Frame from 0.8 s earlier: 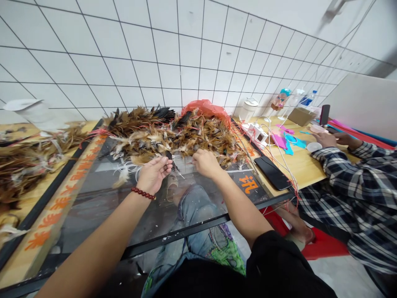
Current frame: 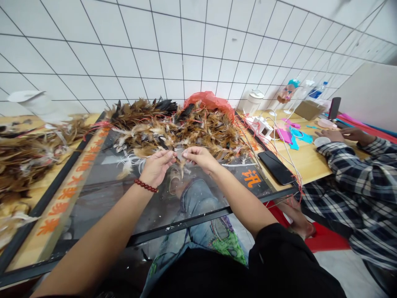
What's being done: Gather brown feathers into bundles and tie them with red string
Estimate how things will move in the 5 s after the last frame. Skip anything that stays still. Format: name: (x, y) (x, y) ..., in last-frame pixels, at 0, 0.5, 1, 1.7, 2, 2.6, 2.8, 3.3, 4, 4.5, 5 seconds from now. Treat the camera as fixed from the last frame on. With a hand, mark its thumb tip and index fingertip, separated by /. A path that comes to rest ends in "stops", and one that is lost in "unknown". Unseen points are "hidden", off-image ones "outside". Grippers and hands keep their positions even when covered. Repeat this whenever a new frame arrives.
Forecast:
left hand: (175, 153)/(173, 154) (174, 151)/(172, 153) (180, 155)/(177, 156) (180, 156)/(178, 157) (179, 156)/(177, 156) (184, 160)/(180, 161) (185, 160)/(181, 161) (184, 161)/(181, 160) (175, 155)/(173, 155) (184, 160)/(181, 161) (185, 162)/(183, 162)

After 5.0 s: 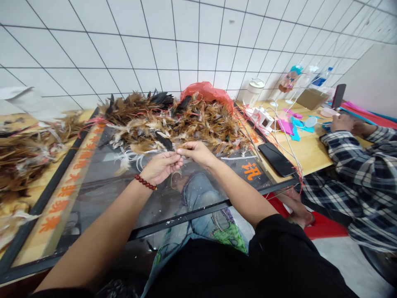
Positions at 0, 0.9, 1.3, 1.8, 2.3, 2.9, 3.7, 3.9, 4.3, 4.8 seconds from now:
small bundle of brown feathers: (178, 151) (163, 142) (155, 142) (146, 139) (163, 143) (175, 149) (175, 150) (165, 145) stops
long black feather: (165, 142) (169, 148) (159, 126) (172, 162) (177, 174) stops
left hand: (183, 157)/(181, 156) (169, 143)/(166, 145) (158, 139)/(155, 144) (148, 141)/(145, 142) (167, 143)/(165, 147) (177, 153)/(177, 152) (176, 150)/(175, 151) (164, 145)/(165, 146) stops
right hand: (175, 151)/(178, 153) (179, 164)/(183, 164) (194, 145)/(190, 146) (208, 154)/(207, 158) (197, 153)/(197, 155) (174, 153)/(179, 152) (179, 152)/(179, 135) (196, 141)/(196, 141) (194, 157)/(196, 159) (190, 146)/(188, 148)

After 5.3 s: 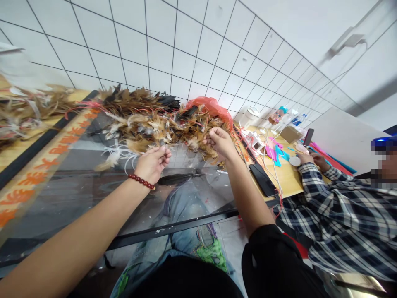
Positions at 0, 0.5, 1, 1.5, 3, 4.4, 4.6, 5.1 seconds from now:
small bundle of brown feathers: (165, 144) (164, 145) (164, 144) (163, 144) (174, 146) (166, 142) stops
left hand: (168, 147)/(167, 148) (166, 148)/(166, 149) (165, 148)/(165, 149) (165, 148)/(166, 148) (179, 153)/(176, 154) (169, 148)/(170, 148) stops
right hand: (207, 129)/(210, 133) (210, 154)/(209, 157) (215, 144)/(217, 147) (230, 137)/(227, 136) (184, 141)/(186, 143) (210, 150)/(205, 148) (194, 159)/(187, 158) (212, 157)/(205, 158)

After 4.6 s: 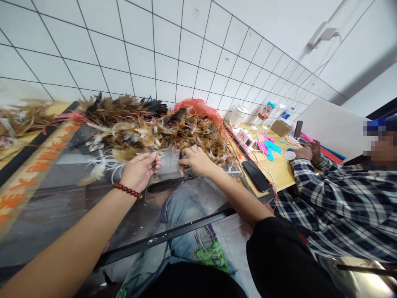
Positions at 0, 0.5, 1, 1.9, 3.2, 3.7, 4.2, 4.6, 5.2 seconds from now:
right hand: (186, 163)/(179, 162) (203, 159)/(197, 160) (211, 131)/(211, 128) (171, 146)/(178, 147) (209, 142)/(208, 142) (223, 143)/(220, 144) (219, 152)/(215, 153) (211, 154)/(209, 155) (221, 135)/(222, 137)

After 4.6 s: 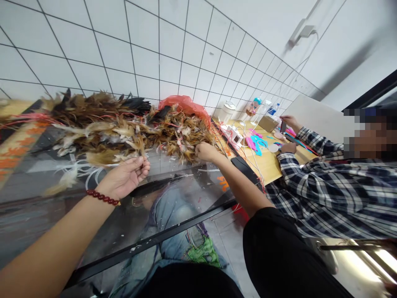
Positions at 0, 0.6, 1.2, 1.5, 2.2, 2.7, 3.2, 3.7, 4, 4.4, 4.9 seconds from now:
small bundle of brown feathers: (141, 151) (143, 151) (142, 151) (143, 151) (143, 151) (142, 152) (128, 149) (147, 161) (149, 156) (143, 153) (131, 149)
single brown feather: hidden hidden hidden hidden hidden (174, 148) (157, 153) (156, 150) hidden hidden hidden
left hand: (143, 161)/(146, 159) (144, 161)/(146, 159) (145, 162)/(147, 159) (146, 162)/(147, 160) (147, 162)/(146, 160) (146, 162)/(146, 160) (134, 156)/(135, 155) (154, 168)/(156, 168) (152, 168)/(155, 169) (148, 163)/(152, 162) (137, 155)/(138, 155)
right hand: (199, 153)/(197, 153) (207, 132)/(208, 134) (194, 137)/(191, 138) (215, 127)/(211, 123) (198, 132)/(196, 131) (183, 150)/(181, 151) (162, 145)/(159, 144) (147, 162)/(148, 162) (148, 160)/(148, 157) (145, 168)/(146, 145) (164, 161)/(158, 161)

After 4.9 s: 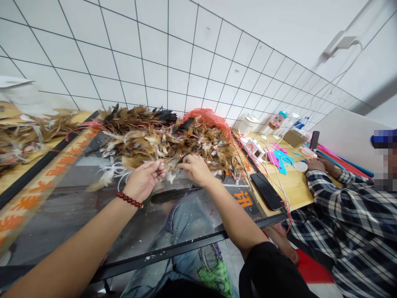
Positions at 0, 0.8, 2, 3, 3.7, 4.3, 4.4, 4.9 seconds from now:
small bundle of brown feathers: (158, 156) (170, 164) (171, 161) (173, 165) (161, 158) stops
left hand: (162, 162)/(163, 162) (177, 175)/(173, 180) (176, 171)/(173, 172) (177, 171)/(174, 173) (168, 164)/(165, 166) (167, 163)/(167, 164) (169, 164)/(168, 165) (173, 168)/(169, 171)
right hand: (184, 169)/(178, 168) (175, 172)/(171, 171) (184, 162)/(179, 159) (170, 165)/(173, 169) (163, 174)/(166, 166) (167, 170)/(169, 172) (169, 169)/(169, 171) (172, 166)/(171, 168)

